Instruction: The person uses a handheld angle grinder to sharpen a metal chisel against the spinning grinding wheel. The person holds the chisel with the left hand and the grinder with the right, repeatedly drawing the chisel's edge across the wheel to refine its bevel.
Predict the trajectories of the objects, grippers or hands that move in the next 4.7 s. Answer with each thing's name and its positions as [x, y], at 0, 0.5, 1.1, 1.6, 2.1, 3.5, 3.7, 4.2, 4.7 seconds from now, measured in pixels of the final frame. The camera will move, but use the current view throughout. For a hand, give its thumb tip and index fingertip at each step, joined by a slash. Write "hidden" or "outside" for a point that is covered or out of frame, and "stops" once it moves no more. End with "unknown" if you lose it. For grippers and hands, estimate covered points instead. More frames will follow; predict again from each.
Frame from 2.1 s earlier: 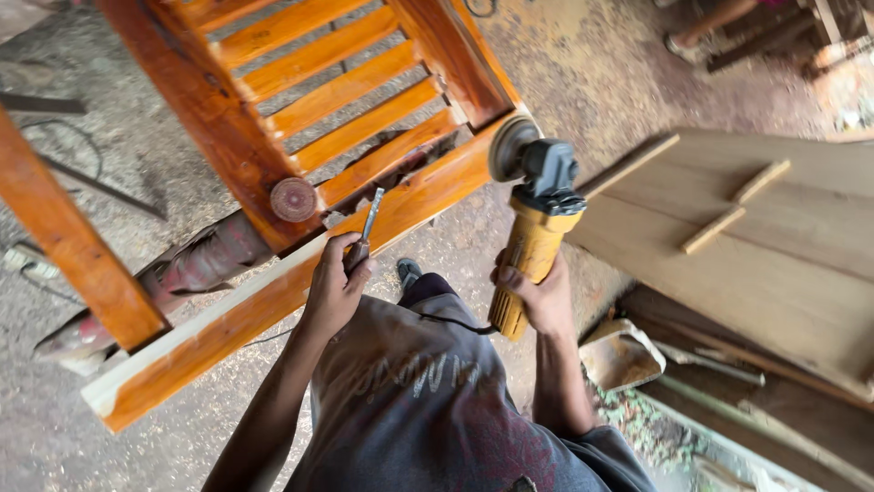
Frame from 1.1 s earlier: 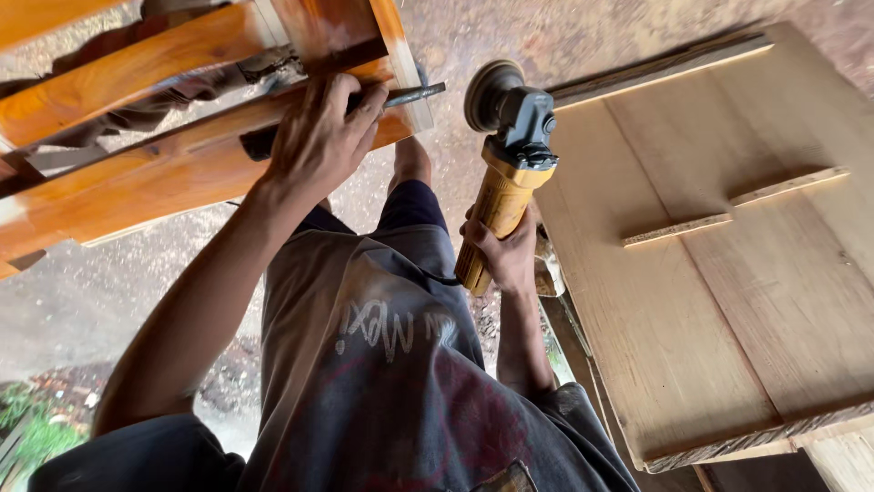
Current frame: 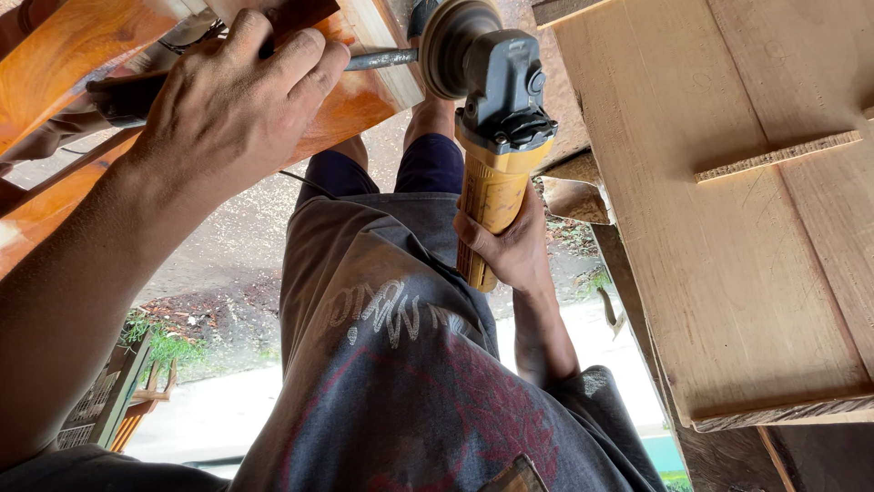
yellow and grey angle grinder: [500, 148] [502, 154] [524, 179] [430, 277] [398, 248] [371, 236] [373, 235] [369, 232] [391, 238]
metal chisel with dark wooden handle: [253, 79] [274, 104] [258, 118] [286, 123] [282, 126] [297, 144] [294, 145] [290, 149] [293, 141]
left hand: [311, 74]/[332, 41] [319, 102]/[337, 67] [302, 144]/[334, 116] [290, 142]/[339, 148] [307, 147]/[353, 146] [312, 148]/[356, 157] [311, 148]/[354, 152] [308, 154]/[353, 154] [306, 145]/[345, 145]
right hand: [457, 220]/[479, 184] [464, 228]/[482, 192] [477, 248]/[486, 218] [384, 316]/[401, 286] [356, 289]/[378, 261] [336, 278]/[363, 247] [339, 275]/[366, 245] [336, 276]/[363, 244] [354, 278]/[376, 246]

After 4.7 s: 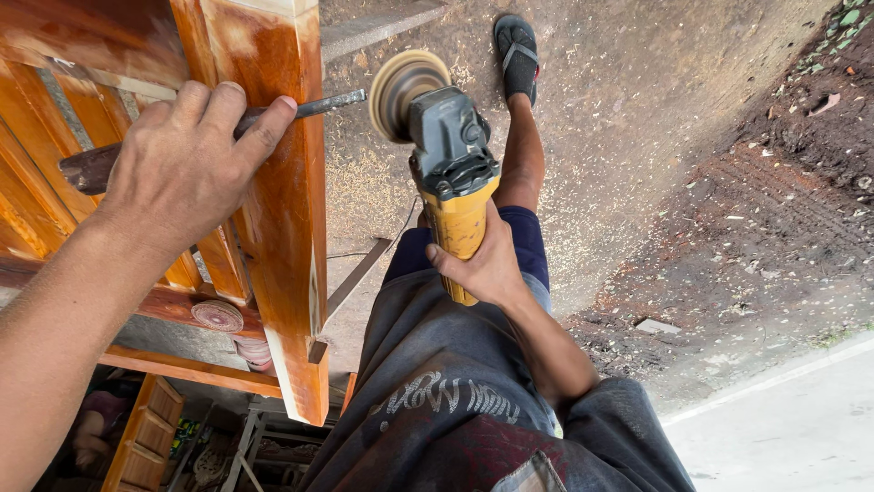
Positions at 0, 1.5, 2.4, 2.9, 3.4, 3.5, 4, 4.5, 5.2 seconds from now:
yellow and grey angle grinder: [455, 183] [443, 188] [445, 181] [433, 187] [430, 189] [436, 189] [435, 183] [439, 179] [458, 172]
metal chisel with dark wooden handle: [218, 134] [223, 139] [229, 136] [227, 139] [229, 139] [232, 138] [231, 140] [231, 139] [238, 134]
left hand: [244, 132]/[287, 106] [246, 141]/[287, 105] [267, 142]/[290, 107] [273, 146]/[290, 107] stops

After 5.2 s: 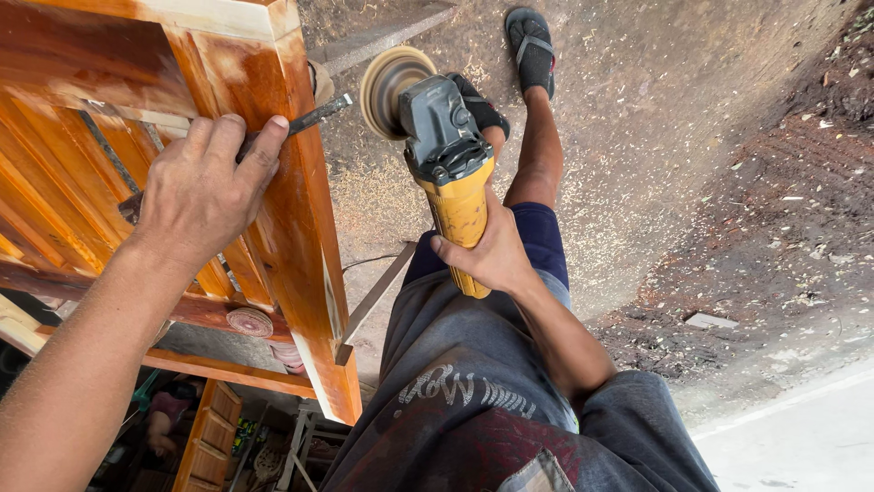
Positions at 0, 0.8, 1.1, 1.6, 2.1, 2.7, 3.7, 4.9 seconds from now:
yellow and grey angle grinder: [452, 172] [516, 152] [520, 147] [514, 143] [506, 141] [500, 155] [437, 169] [450, 157]
metal chisel with dark wooden handle: [235, 153] [227, 134] [224, 136] [213, 135] [206, 134] [233, 138] [228, 146] [236, 139]
left hand: [271, 159]/[279, 123] [233, 153]/[263, 119] [230, 149]/[257, 119] [223, 150]/[245, 124] [214, 151]/[238, 126] [249, 141]/[276, 114] [254, 143]/[281, 109] [257, 145]/[281, 105]
right hand: [436, 245]/[451, 188] [488, 219]/[505, 165] [488, 215]/[507, 157] [486, 212]/[505, 163] [481, 211]/[498, 158] [471, 229]/[486, 189] [425, 242]/[445, 185] [432, 233]/[445, 179]

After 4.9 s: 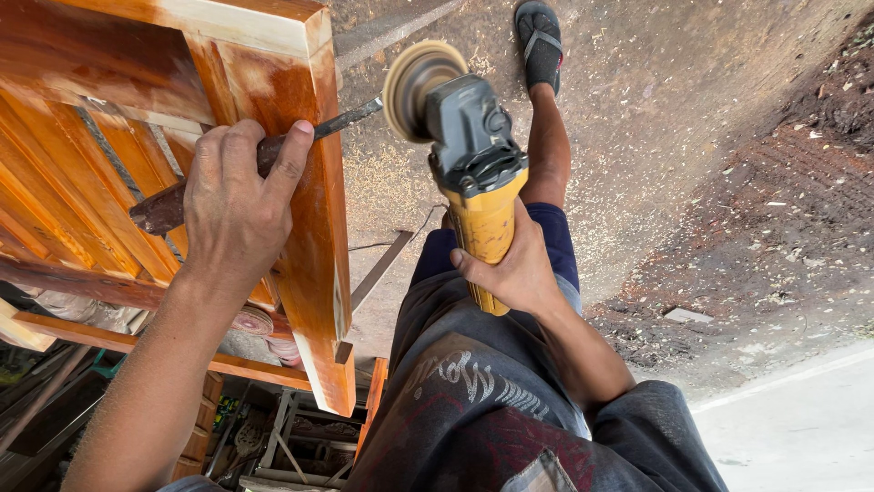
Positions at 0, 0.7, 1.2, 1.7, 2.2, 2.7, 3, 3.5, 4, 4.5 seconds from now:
yellow and grey angle grinder: [478, 180] [472, 182] [458, 187] [453, 188] [462, 189] [465, 189] [492, 185] [527, 180] [485, 179] [445, 184]
metal chisel with dark wooden handle: [259, 157] [256, 160] [251, 165] [248, 167] [253, 164] [254, 161] [258, 158] [241, 175] [229, 172] [221, 172]
left hand: [279, 162]/[309, 125] [276, 159]/[308, 126] [278, 159]/[304, 130] [277, 157]/[306, 129] [278, 160]/[305, 129] [277, 160]/[306, 130] [294, 166]/[308, 125] [285, 173]/[277, 139] [276, 153]/[274, 136] [275, 157]/[277, 145]
right hand: [457, 257]/[470, 201] [453, 260]/[469, 205] [445, 265]/[467, 207] [441, 266]/[462, 210] [445, 264]/[467, 209] [446, 265]/[469, 210] [464, 256]/[491, 200] [488, 248]/[512, 207] [456, 255]/[479, 202] [430, 265]/[443, 208]

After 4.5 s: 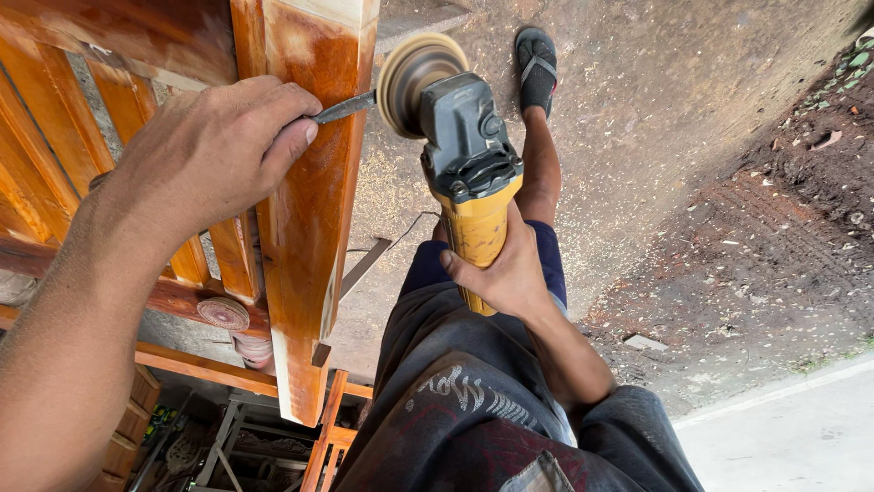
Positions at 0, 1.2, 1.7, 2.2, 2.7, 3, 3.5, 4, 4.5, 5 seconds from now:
yellow and grey angle grinder: [470, 179] [481, 170] [479, 169] [474, 172] [471, 176] [478, 174] [474, 177] [484, 177] [559, 188] [548, 179]
metal chisel with dark wooden handle: [249, 137] [262, 133] [262, 135] [260, 137] [263, 135] [269, 134] [267, 135] [268, 137] [268, 151] [240, 189]
left hand: [309, 128]/[309, 117] [309, 126]/[308, 114] [314, 130]/[312, 117] [314, 133]/[307, 120] [313, 130]/[308, 116] [312, 132]/[308, 117] [316, 130]/[311, 116] [309, 131]/[309, 116] [332, 149]/[332, 144] [268, 225]/[277, 199]
right hand: [447, 260]/[465, 204] [458, 248]/[480, 198] [454, 248]/[475, 196] [451, 253]/[473, 197] [449, 253]/[475, 199] [454, 249]/[480, 200] [451, 253]/[476, 200] [458, 252]/[481, 202] [510, 249]/[529, 216] [504, 240]/[518, 209]

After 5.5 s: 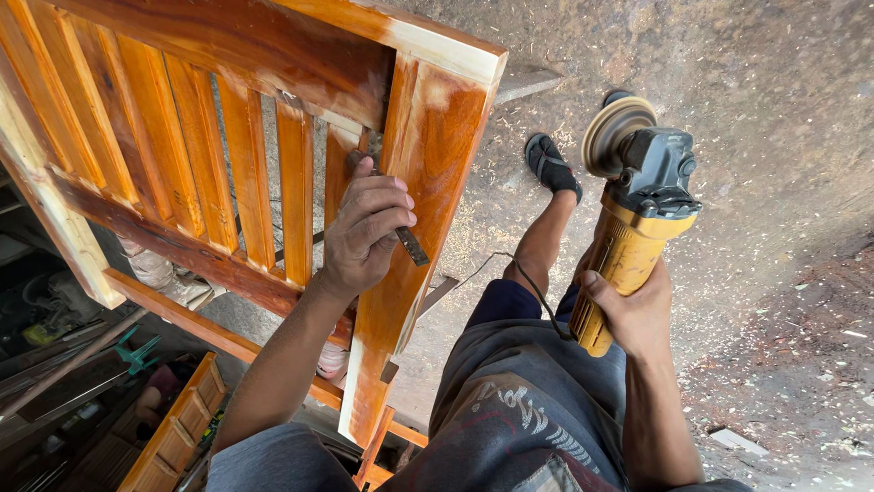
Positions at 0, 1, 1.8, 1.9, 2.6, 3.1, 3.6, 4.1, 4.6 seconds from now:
yellow and grey angle grinder: [638, 221] [630, 227] [584, 311] [568, 321] [421, 398] [347, 439] [337, 445] [343, 450] [345, 468]
metal chisel with dark wooden handle: [388, 208] [398, 194] [441, 360] [438, 360] [331, 456] [293, 466] [289, 449] [292, 450] [307, 447]
left hand: [407, 236]/[412, 220] [437, 185]/[448, 157] [452, 342]/[453, 288] [435, 341]/[432, 287] [361, 446]/[302, 437] [322, 461]/[246, 457] [315, 450]/[236, 438] [317, 456]/[248, 441] [329, 459]/[270, 434]
right hand: [584, 275]/[602, 247] [574, 281]/[591, 253] [601, 368]/[551, 320] [589, 377]/[537, 326] [482, 453]/[420, 408] [422, 487]/[357, 451] outside/[348, 452] outside/[356, 458] outside/[358, 474]

